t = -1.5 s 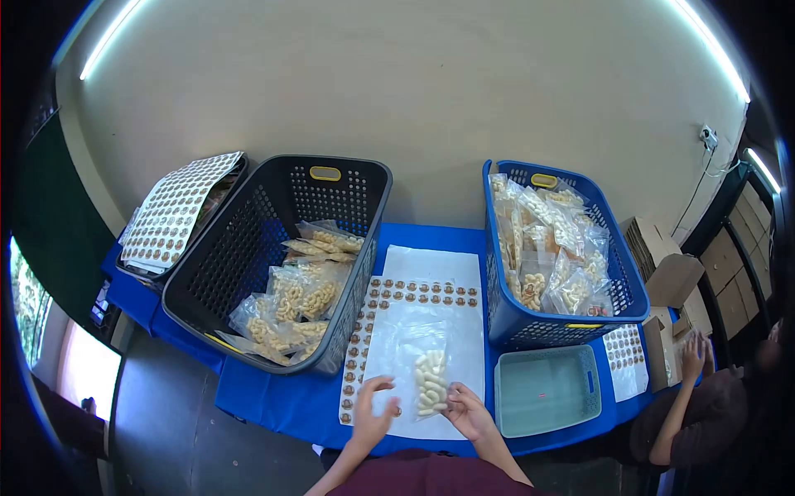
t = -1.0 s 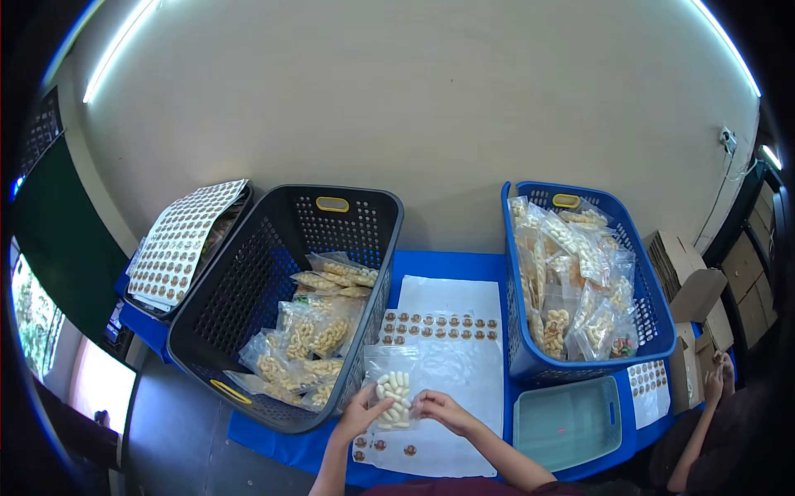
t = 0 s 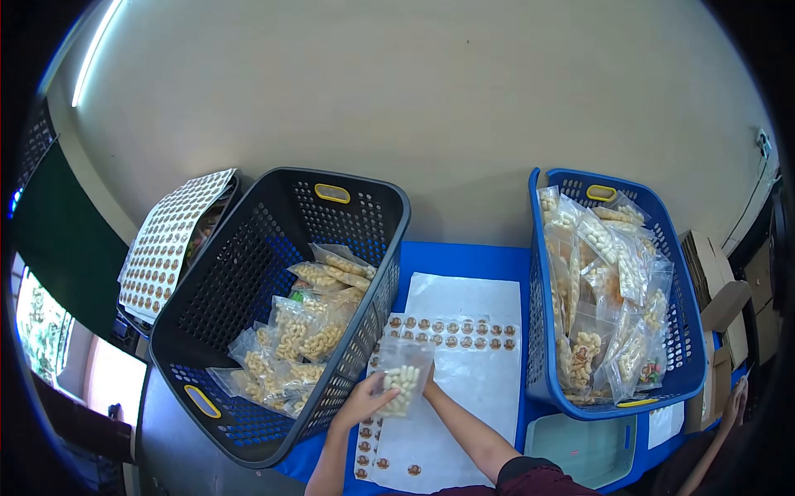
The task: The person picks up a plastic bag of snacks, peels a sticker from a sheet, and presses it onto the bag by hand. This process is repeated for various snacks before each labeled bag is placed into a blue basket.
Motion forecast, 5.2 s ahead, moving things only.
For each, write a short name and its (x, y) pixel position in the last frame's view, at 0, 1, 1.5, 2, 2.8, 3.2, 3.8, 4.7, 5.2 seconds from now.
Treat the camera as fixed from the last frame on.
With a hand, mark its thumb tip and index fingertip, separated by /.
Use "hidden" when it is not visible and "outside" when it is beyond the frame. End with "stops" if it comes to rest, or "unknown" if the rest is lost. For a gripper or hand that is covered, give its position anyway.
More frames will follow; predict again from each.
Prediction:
clear zip bag of white snacks: (402, 379) (399, 298) (375, 374) (411, 434) outside outside outside outside outside
round brown sticker: hidden hidden (403, 360) (450, 460) outside outside outside outside outside
left hand: (398, 390)/(394, 375) (397, 315)/(388, 303) (377, 393)/(369, 380) (405, 452)/(402, 425) outside outside outside/(421, 492) outside/(442, 494) outside/(428, 490)
right hand: (404, 359)/(409, 347) (408, 350)/(411, 344) (411, 360)/(408, 359) (460, 455)/(470, 436) outside outside outside outside/(455, 493) outside

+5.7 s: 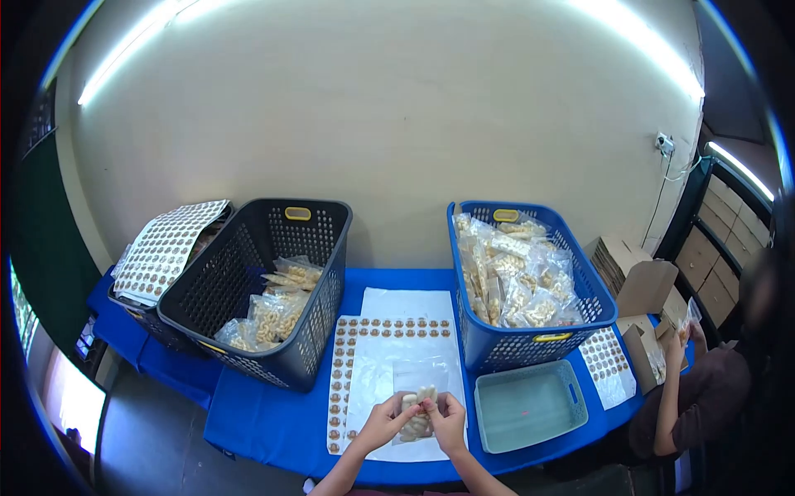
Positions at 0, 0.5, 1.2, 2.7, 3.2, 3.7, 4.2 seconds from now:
clear zip bag of white snacks: (419, 403) (417, 390) (445, 393) (434, 402) (458, 407) (455, 419) (419, 411)
round brown sticker: (421, 408) (419, 398) (444, 400) (431, 408) (458, 416) hidden hidden
left hand: (417, 408)/(415, 399) (410, 393)/(411, 387) (435, 408)/(433, 399) (422, 407)/(425, 406) (440, 399)/(443, 394) (441, 409)/(439, 409) (414, 391)/(413, 394)
right hand: (424, 398)/(429, 408) (415, 405)/(422, 388) (446, 404)/(448, 395) (428, 415)/(434, 407) (461, 419)/(459, 406) (489, 423)/(489, 407) (431, 418)/(438, 422)

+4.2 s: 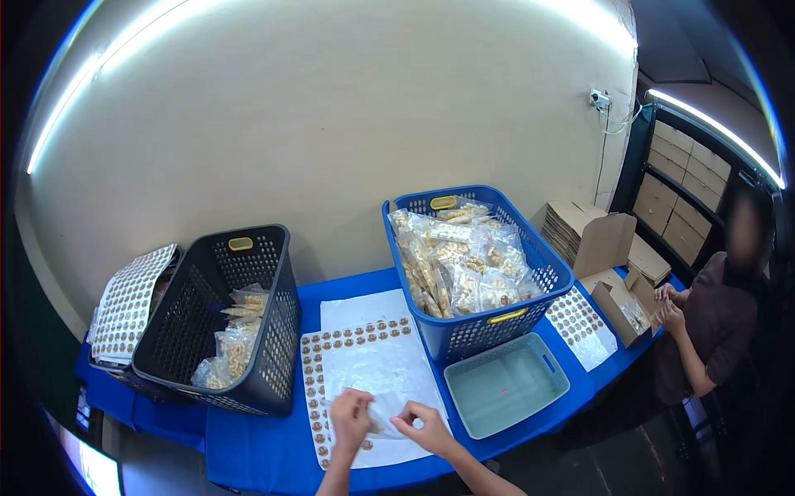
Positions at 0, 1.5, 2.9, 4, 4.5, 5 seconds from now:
clear zip bag of white snacks: (380, 417) (404, 442) (485, 408) (642, 258) hidden hidden
round brown sticker: hidden hidden (488, 410) (640, 273) hidden hidden
left hand: (371, 397)/(370, 401) (406, 424)/(406, 426) (472, 381)/(485, 375) (338, 434)/(341, 422) (289, 437)/(290, 431) (202, 473)/(203, 469)
right hand: (392, 421)/(402, 424) (413, 426)/(413, 419) (502, 438)/(494, 439) (604, 310)/(586, 310) (460, 378)/(460, 384) (319, 409)/(314, 409)

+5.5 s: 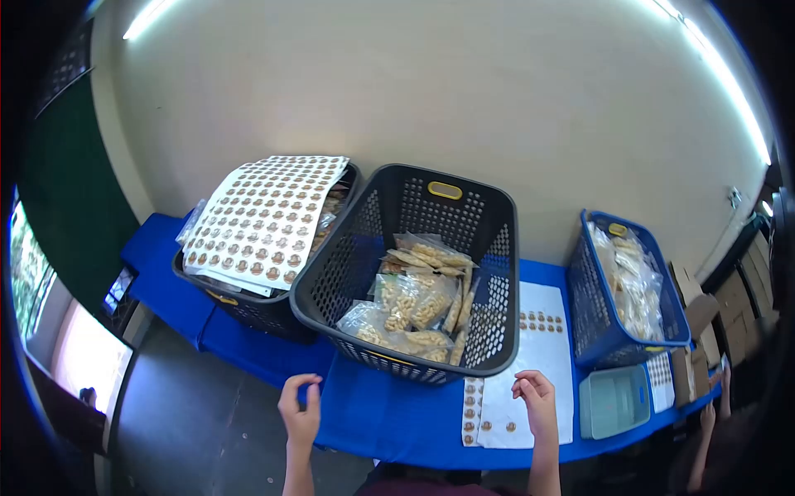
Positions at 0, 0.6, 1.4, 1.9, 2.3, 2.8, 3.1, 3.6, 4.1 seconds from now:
clear zip bag of white snacks: hidden hidden (432, 257) (432, 257) (436, 261) (587, 334) (593, 384) (605, 389) (496, 378)
left hand: (313, 387)/(310, 377) (402, 403)/(396, 391) (446, 281)/(440, 276) (454, 278)/(452, 265) (459, 264)/(460, 264) (566, 369)/(586, 357) (576, 424)/(591, 395) (612, 395)/(608, 389) (531, 386)/(512, 381)
right hand: (522, 381)/(517, 379) (579, 436)/(583, 428) (552, 424)/(563, 414) (559, 445)/(568, 444) (552, 432)/(561, 427) (583, 416)/(564, 404) (597, 409)/(589, 394) (623, 409)/(616, 409) (562, 396)/(566, 410)

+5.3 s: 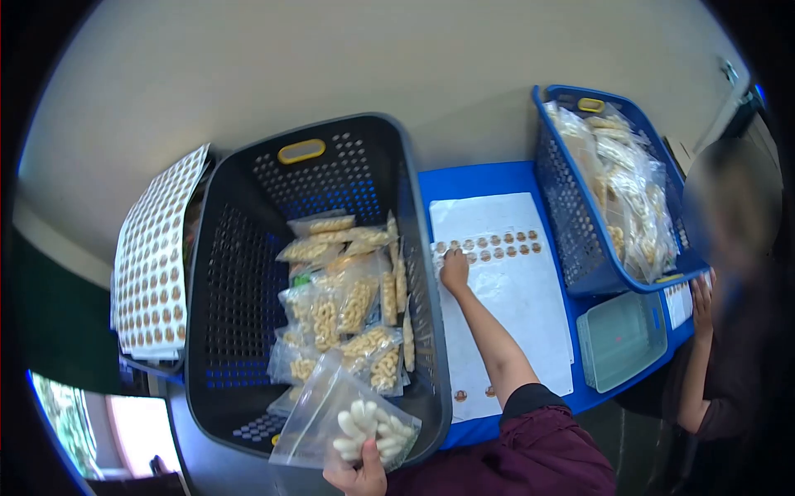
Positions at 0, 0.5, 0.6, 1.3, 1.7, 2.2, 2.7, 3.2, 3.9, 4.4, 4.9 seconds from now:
clear zip bag of white snacks: (349, 422) (348, 419) (349, 417) (604, 397) (664, 338) (675, 332) (670, 339) (681, 357) (694, 362) (700, 358) (690, 350)
round brown sticker: hidden (439, 282) (447, 307) (620, 380) (687, 353) (679, 342) (669, 349) (681, 365) (692, 374) (696, 370) (689, 362)
left hand: (362, 439)/(347, 423) (368, 443)/(363, 438) (368, 445)/(364, 440) (612, 435)/(607, 394) (666, 369)/(659, 337) (670, 342)/(666, 336) (664, 345)/(659, 342) (675, 373)/(670, 357) (682, 366)/(678, 360) (693, 364)/(687, 363) (685, 359)/(679, 352)
right hand: (447, 263)/(447, 258) (444, 278)/(440, 280) (451, 306)/(448, 307) (626, 382)/(625, 375) (691, 353)/(690, 345) (685, 339)/(688, 327) (679, 349)/(683, 335) (691, 367)/(698, 356) (704, 379)/(710, 375) (704, 373)/(710, 365) (698, 363)/(705, 353)

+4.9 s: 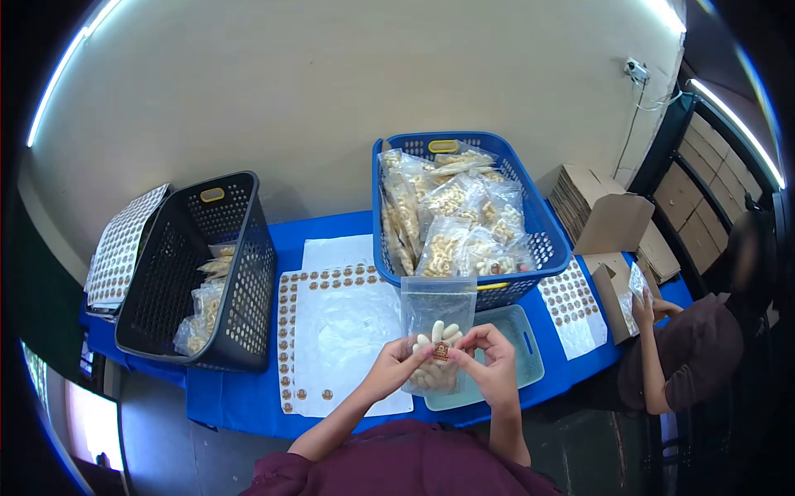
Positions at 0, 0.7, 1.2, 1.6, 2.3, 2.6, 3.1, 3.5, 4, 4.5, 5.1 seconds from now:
clear zip bag of white snacks: (437, 336) (422, 341) (408, 356) (405, 367) (460, 364) (460, 360) (456, 362) (461, 369) (489, 388) (400, 362) (345, 361)
round brown sticker: (440, 352) (425, 350) (414, 369) (405, 377) (461, 374) (460, 373) (454, 368) (455, 379) (484, 395) (391, 371) hidden
left hand: (427, 346)/(438, 343) (409, 344)/(422, 349) (409, 372)/(414, 362) (404, 386)/(408, 374) (456, 366)/(462, 367) (457, 368)/(464, 366) (449, 375)/(450, 368) (457, 389)/(459, 377) (480, 398)/(479, 390) (385, 359)/(387, 363) (331, 349)/(336, 351)
right hand: (452, 354)/(465, 343) (435, 352)/(447, 341) (423, 367)/(437, 358) (405, 367)/(415, 361) (467, 383)/(475, 376) (468, 380)/(475, 370) (463, 362)/(462, 362) (463, 369)/(463, 369) (500, 388)/(491, 389) (388, 382)/(398, 369) (366, 381)/(375, 365)

